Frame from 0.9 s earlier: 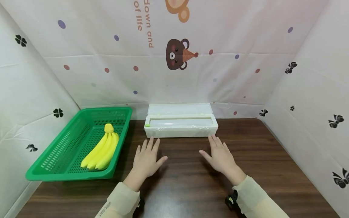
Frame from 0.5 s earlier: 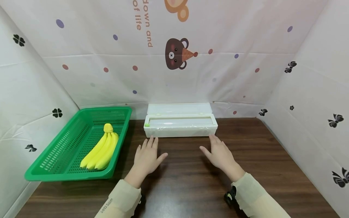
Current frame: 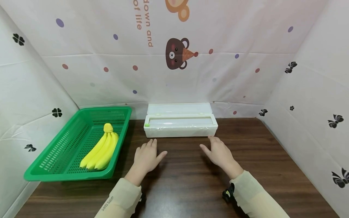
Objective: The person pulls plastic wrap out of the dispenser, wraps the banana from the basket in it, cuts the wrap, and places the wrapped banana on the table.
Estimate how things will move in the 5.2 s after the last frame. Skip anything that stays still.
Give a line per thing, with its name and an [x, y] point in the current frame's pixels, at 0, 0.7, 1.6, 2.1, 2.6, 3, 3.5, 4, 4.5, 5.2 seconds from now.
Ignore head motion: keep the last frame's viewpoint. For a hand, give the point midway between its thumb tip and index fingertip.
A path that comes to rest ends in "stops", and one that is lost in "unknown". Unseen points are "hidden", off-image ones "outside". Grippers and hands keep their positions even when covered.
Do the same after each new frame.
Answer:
left hand: [161, 147] [160, 145] [159, 142] [158, 142] [156, 136] [154, 132] [153, 132] [153, 131] stops
right hand: [207, 142] [207, 140] [207, 139] [208, 137] [209, 135] [212, 133] [213, 130] [213, 130] [213, 129] [214, 126]

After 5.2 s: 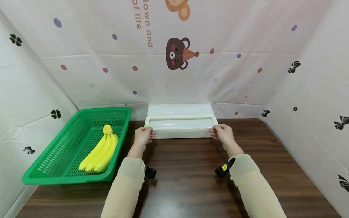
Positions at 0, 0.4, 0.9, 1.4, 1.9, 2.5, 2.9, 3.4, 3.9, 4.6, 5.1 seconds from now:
left hand: [152, 130] [151, 129] [151, 126] [151, 125] [150, 125] [150, 124] [150, 123] [149, 122] stops
right hand: [215, 128] [216, 126] [216, 124] [217, 122] [217, 121] [218, 121] [218, 121] [219, 120] [219, 119] stops

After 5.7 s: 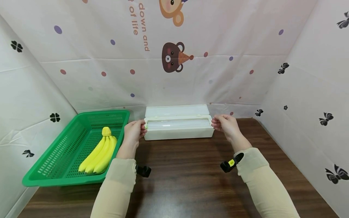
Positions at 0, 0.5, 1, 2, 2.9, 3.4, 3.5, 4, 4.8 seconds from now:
clear plastic wrap sheet: [179, 123] [178, 123] [179, 124] [179, 126] [179, 127] [179, 126] [179, 126] [179, 127] [179, 131]
left hand: [145, 122] [144, 124] [144, 126] [142, 131] [141, 135] [140, 133] [140, 132] [138, 133] [137, 139]
right hand: [216, 117] [217, 119] [218, 120] [219, 125] [221, 131] [223, 128] [223, 128] [224, 128] [226, 132]

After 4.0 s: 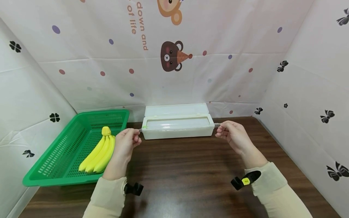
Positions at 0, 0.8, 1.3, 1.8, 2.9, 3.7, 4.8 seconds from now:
clear plastic wrap sheet: [178, 126] [179, 129] [178, 131] [178, 133] [178, 137] [178, 141] [178, 145]
left hand: [137, 132] [136, 139] [135, 141] [134, 144] [131, 154] [130, 160] [128, 169]
right hand: [224, 127] [225, 130] [226, 133] [227, 136] [229, 144] [231, 152] [235, 160]

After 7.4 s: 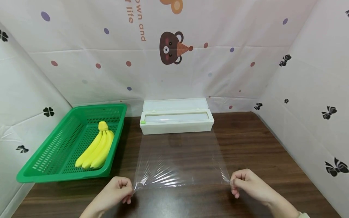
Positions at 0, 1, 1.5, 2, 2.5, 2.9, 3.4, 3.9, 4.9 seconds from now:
left hand: [129, 197] [133, 200] [134, 200] [135, 200] [136, 199] [136, 199] [135, 199] [136, 199] [137, 196]
right hand: [236, 190] [231, 191] [230, 191] [229, 192] [228, 191] [228, 190] [228, 190] [224, 186] [220, 186]

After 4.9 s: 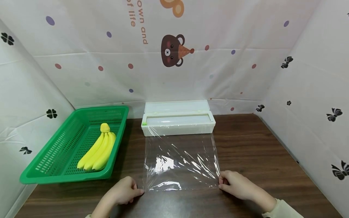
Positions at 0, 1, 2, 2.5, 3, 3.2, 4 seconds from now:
left hand: [138, 198] [139, 189] [143, 174] [144, 164] [141, 152] [141, 150] [139, 145]

